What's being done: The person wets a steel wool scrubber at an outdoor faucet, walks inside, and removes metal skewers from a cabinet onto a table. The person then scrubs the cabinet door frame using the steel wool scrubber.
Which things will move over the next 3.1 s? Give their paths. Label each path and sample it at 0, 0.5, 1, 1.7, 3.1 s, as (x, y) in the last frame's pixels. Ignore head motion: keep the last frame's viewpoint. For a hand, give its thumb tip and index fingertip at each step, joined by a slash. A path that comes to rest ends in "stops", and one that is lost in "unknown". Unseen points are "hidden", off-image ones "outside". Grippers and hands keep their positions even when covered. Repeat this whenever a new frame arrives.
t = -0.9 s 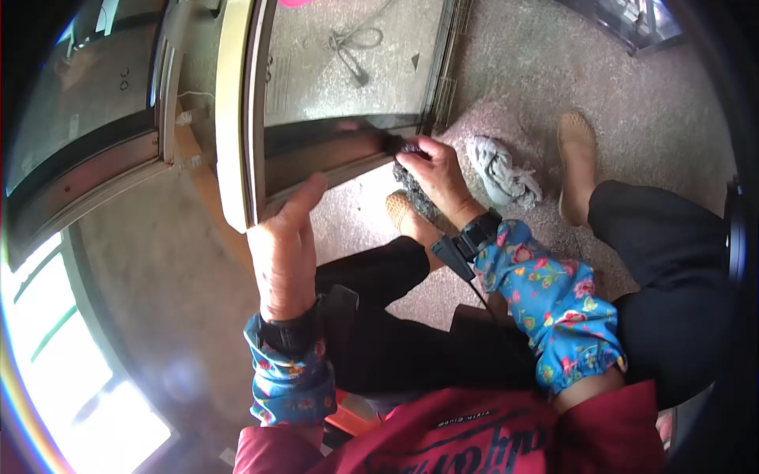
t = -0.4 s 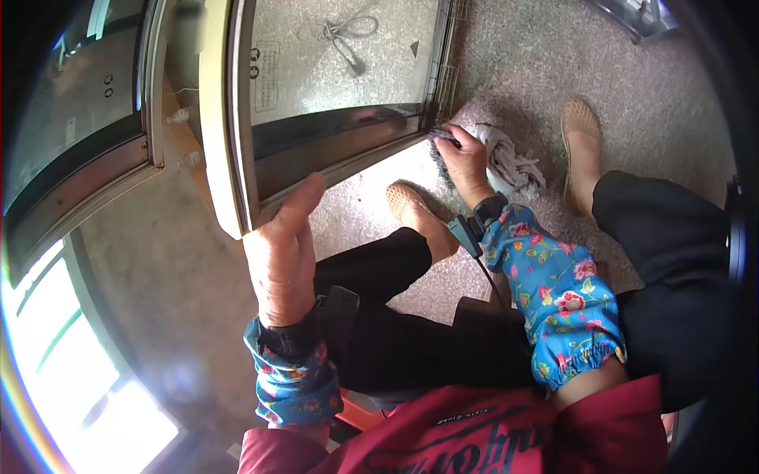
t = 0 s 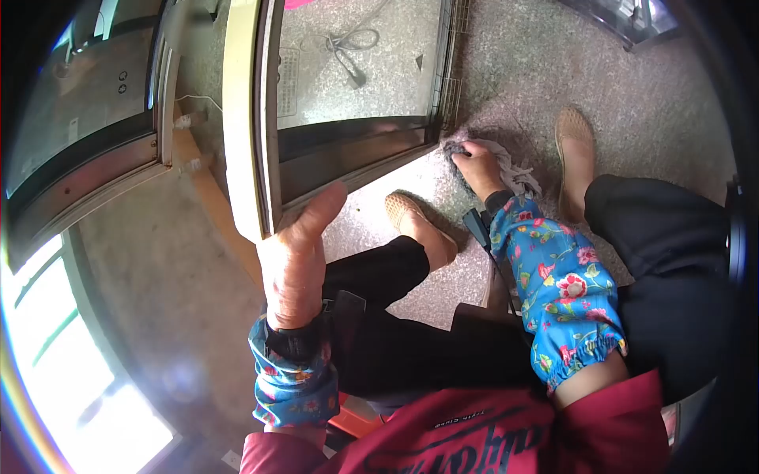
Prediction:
steel wool scrubber: (455, 158) (446, 163) (411, 176) (415, 173) (383, 183)
glass cabinet door with metal frame: (346, 77) (344, 74) (342, 89) (358, 75) (375, 54)
left hand: (330, 193)/(312, 159) (332, 201)/(324, 177) (339, 193)/(318, 157) (263, 167)/(292, 124) (285, 151)/(335, 113)
right hand: (452, 150)/(456, 142) (444, 143)/(444, 143) (405, 158)/(407, 150) (401, 165)/(410, 150) (390, 184)/(391, 175)

